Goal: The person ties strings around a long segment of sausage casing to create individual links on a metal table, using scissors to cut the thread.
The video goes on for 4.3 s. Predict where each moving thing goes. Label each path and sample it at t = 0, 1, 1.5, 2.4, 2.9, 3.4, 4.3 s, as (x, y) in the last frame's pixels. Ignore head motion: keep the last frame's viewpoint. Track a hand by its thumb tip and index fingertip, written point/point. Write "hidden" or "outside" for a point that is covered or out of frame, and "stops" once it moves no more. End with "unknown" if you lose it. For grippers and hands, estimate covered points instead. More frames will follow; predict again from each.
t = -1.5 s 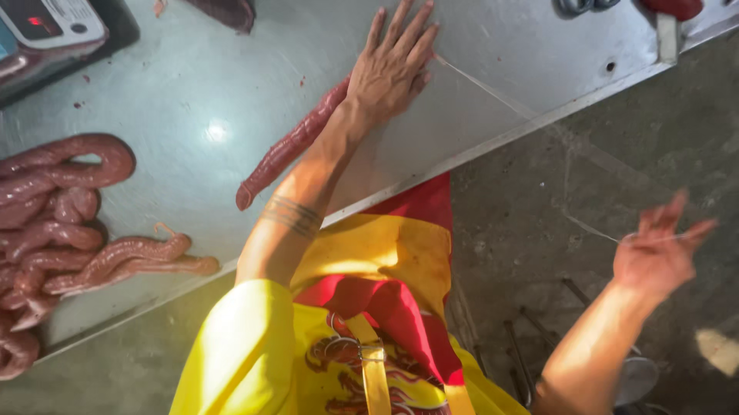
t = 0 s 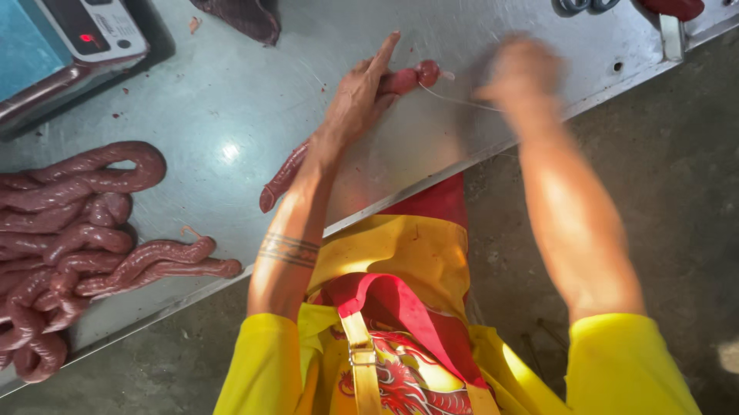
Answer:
long red sausage segment: (337, 122) (340, 129) (342, 125) (352, 117) (332, 122) (335, 132) (350, 123)
white string: (460, 101) (484, 181) (541, 121) (478, 192) (527, 142) (486, 147) (455, 132)
left hand: (393, 102)/(398, 36) (391, 106)/(410, 92) (383, 123)/(409, 89) (376, 117)/(395, 106) (373, 113)/(389, 103) (376, 105)/(363, 47) (385, 97)/(381, 80)
right hand: (480, 95)/(510, 53) (572, 280)/(559, 276) (671, 180)/(702, 154) (567, 294)/(559, 284) (642, 230)/(695, 210) (408, 178)/(407, 123) (404, 101)/(413, 61)

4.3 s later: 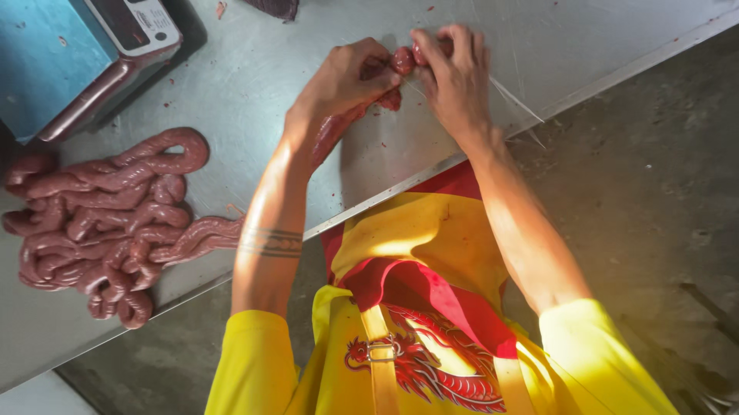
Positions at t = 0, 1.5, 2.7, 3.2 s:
long red sausage segment: (358, 104) (352, 86) (348, 103) (326, 87)
dark-handled scissors: hidden hidden (511, 37) outside
left hand: (392, 73)/(389, 55) (378, 101)/(362, 57) (347, 143)/(318, 107) (250, 54)/(240, 48)

